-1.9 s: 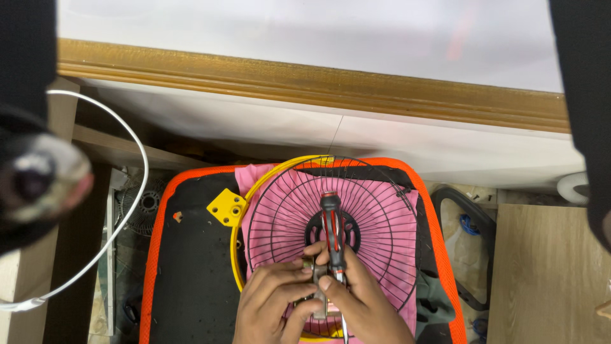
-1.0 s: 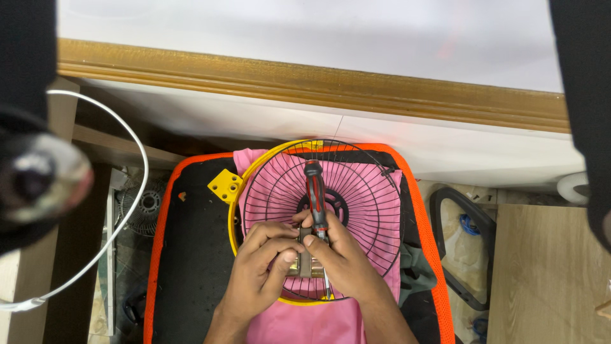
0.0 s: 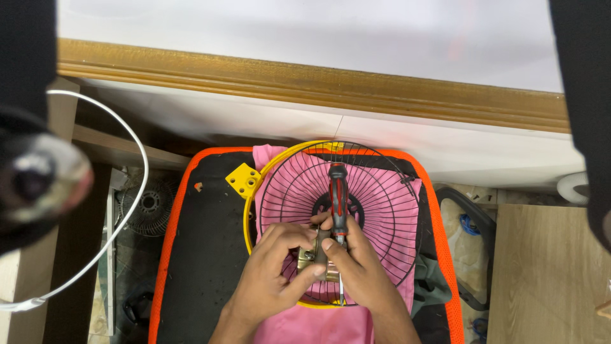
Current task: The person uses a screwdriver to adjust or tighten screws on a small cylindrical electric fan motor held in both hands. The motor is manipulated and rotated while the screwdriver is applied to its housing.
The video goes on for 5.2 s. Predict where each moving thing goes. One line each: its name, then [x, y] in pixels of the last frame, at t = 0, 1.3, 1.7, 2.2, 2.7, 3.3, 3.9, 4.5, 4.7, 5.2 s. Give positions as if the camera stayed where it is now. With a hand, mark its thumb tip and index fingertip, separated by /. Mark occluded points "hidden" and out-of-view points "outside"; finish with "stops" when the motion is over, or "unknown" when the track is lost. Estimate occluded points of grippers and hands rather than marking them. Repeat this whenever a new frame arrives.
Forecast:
red and black screwdriver: [339, 218] [328, 216] [323, 223] [323, 219] [323, 218] [330, 219] stops
small metal fan motor: [319, 256] [308, 254] [306, 263] [306, 259] stops
left hand: [320, 269]/[310, 246] [312, 263]/[303, 245] [306, 263]/[306, 253] [303, 260]/[304, 246] [305, 256]/[301, 244] [310, 258]/[306, 245] [303, 255]/[310, 240] [311, 257]/[307, 244] [307, 257]/[310, 244] [310, 264]/[305, 238]
right hand: [326, 241]/[321, 230] [315, 237]/[311, 227] [313, 244]/[308, 232] [311, 237]/[306, 231] [311, 236]/[306, 229] [319, 237]/[312, 229] stops

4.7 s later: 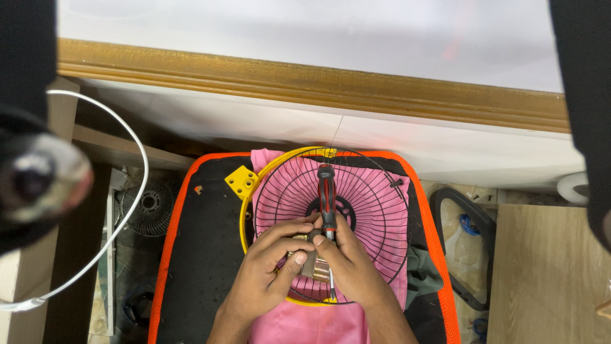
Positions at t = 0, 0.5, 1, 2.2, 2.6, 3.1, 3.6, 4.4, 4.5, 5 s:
red and black screwdriver: [328, 219] [328, 219] [328, 219] [379, 206] [368, 248] [353, 256] [363, 259] [386, 257] [380, 253] [354, 248]
right hand: [317, 237]/[311, 230] [317, 236]/[312, 229] [318, 238]/[313, 229] [354, 231]/[346, 216] [321, 249]/[330, 224] [314, 263]/[319, 225] [332, 271]/[340, 237] [368, 276]/[356, 239] [358, 272]/[350, 232] [321, 258]/[315, 230]

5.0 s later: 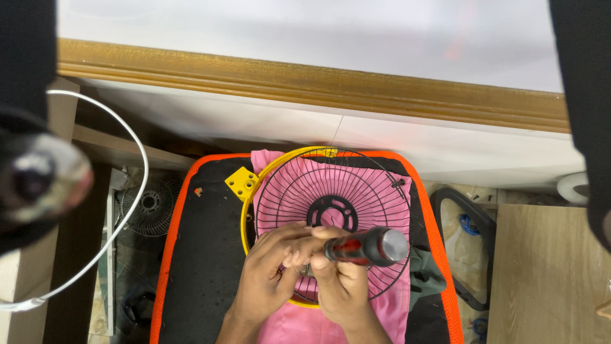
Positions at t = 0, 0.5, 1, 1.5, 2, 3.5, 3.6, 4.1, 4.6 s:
red and black screwdriver: [354, 248] [365, 255] [365, 230] [347, 247] [382, 245] [372, 192] [367, 194] [354, 187] [349, 184]
small metal fan motor: [307, 263] [309, 260] [310, 261] [307, 261] [308, 259] [317, 252] [315, 252] stops
left hand: [303, 258]/[306, 240] [312, 257]/[301, 235] [308, 254]/[306, 239] [307, 254]/[304, 244] [309, 253]/[302, 239] [307, 252]/[308, 237] [310, 254]/[304, 235] [310, 247]/[307, 234] [308, 243]/[305, 231]
right hand: [321, 258]/[315, 230] [305, 252]/[301, 243] [303, 247]/[302, 238] [296, 256]/[300, 248] [303, 245]/[305, 242] [336, 241]/[312, 222] [330, 243]/[307, 223] [323, 232]/[303, 218] [318, 228]/[299, 215]

